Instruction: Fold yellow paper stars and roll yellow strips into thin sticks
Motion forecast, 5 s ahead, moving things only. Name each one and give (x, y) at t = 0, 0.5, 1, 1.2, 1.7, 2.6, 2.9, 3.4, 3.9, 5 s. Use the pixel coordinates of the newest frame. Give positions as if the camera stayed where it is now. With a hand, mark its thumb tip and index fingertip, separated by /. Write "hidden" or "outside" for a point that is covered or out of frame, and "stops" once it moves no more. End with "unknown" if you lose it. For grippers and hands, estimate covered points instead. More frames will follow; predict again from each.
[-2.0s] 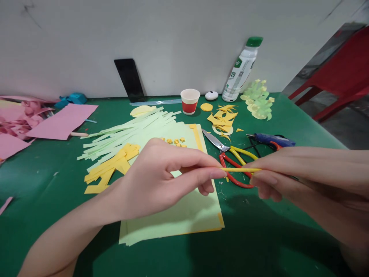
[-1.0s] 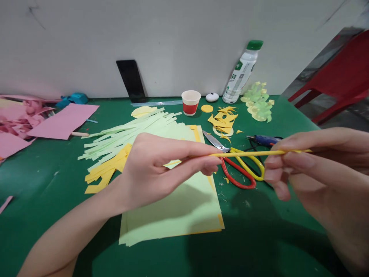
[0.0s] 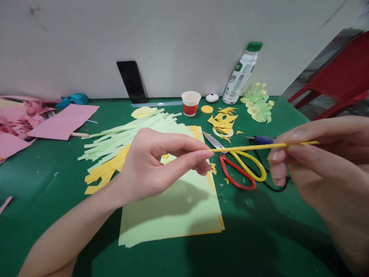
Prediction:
rolled yellow paper stick: (261, 147) (261, 145) (256, 142) (257, 142) (254, 143) (253, 144) (223, 151) (195, 188) (198, 200) (197, 191)
left hand: (208, 153)/(214, 165) (210, 152)/(211, 161) (201, 134)/(201, 172) (203, 139)/(202, 168) (204, 148)/(204, 166) (208, 152)/(200, 165) (195, 151)/(189, 163) (182, 188)/(177, 200) (197, 198)/(198, 205) (198, 195)/(199, 199)
right hand: (288, 148)/(290, 143) (279, 150)/(290, 143) (281, 144)/(291, 140) (283, 144)/(292, 142) (278, 142)/(284, 139) (284, 144)/(289, 141) (245, 154)/(249, 150) (214, 181)/(213, 187) (205, 194)/(205, 201) (198, 191)/(198, 194)

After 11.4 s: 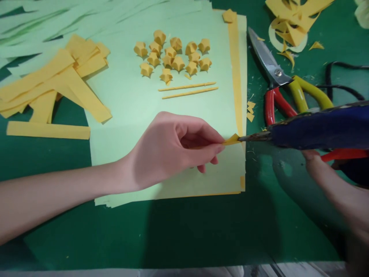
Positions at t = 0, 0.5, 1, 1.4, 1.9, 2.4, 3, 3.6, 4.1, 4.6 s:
rolled yellow paper stick: (226, 142) (232, 141) (265, 143) hidden hidden hidden hidden hidden hidden hidden
left hand: (220, 152)/(227, 157) (225, 150)/(231, 157) (265, 154)/(263, 162) unknown

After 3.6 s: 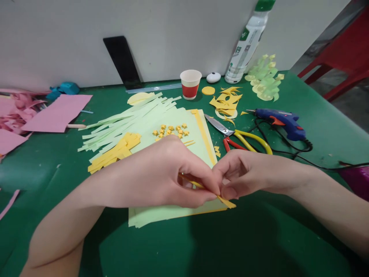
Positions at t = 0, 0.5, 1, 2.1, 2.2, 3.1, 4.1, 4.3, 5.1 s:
rolled yellow paper stick: (210, 191) (213, 198) hidden (202, 185) (202, 186) (199, 180) (203, 147) (206, 147) (211, 145)
left hand: (210, 195)/(213, 208) (205, 189)/(207, 209) (199, 181)/(202, 203) (197, 176)/(194, 192) (199, 178)/(195, 191) (200, 172)/(192, 187) (207, 140)/(202, 156) (210, 139)/(205, 157) (214, 139)/(206, 157)
right hand: (218, 200)/(218, 201) (212, 202)/(209, 201) (209, 200)/(213, 196) (202, 189)/(206, 194) (203, 188)/(206, 195) (203, 182)/(210, 189) (226, 158)/(210, 147) (226, 157)/(213, 152) (262, 134)/(245, 137)

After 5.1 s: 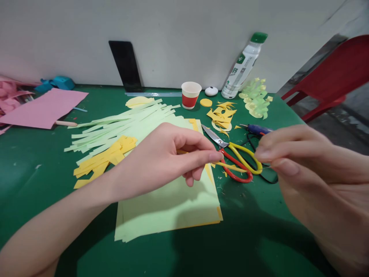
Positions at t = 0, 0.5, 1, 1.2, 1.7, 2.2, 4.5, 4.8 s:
rolled yellow paper stick: (219, 164) (219, 167) (226, 167) (226, 168) (227, 169) (228, 165) (238, 161) (242, 161)
left hand: (222, 158)/(214, 175) (224, 160)/(217, 176) (227, 160)/(220, 175) (227, 161)/(218, 177) (227, 163)/(221, 178) (225, 158)/(223, 173) (225, 165)/(231, 170) (231, 165)/(235, 180)
right hand: (271, 160)/(256, 162) (298, 152)/(270, 186) (250, 168)/(248, 169) (259, 169)/(258, 176) (285, 149)/(278, 160) (248, 177)/(272, 119) unknown

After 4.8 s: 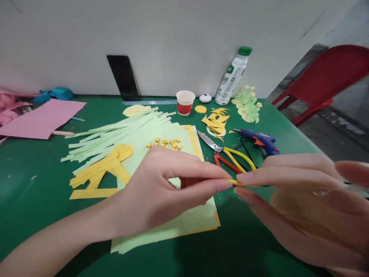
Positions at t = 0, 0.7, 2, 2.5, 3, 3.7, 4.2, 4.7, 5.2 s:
rolled yellow paper stick: (233, 182) (225, 166) (218, 154) (219, 159) (223, 160) (225, 162) (213, 149) (183, 171) (179, 169)
left hand: (225, 185)/(229, 194) (221, 168)/(227, 176) (212, 158)/(220, 161) (214, 162)/(220, 169) (214, 162)/(223, 172) (217, 167)/(222, 174) (207, 152)/(214, 158) (183, 172)/(186, 180) (184, 169)/(185, 174)

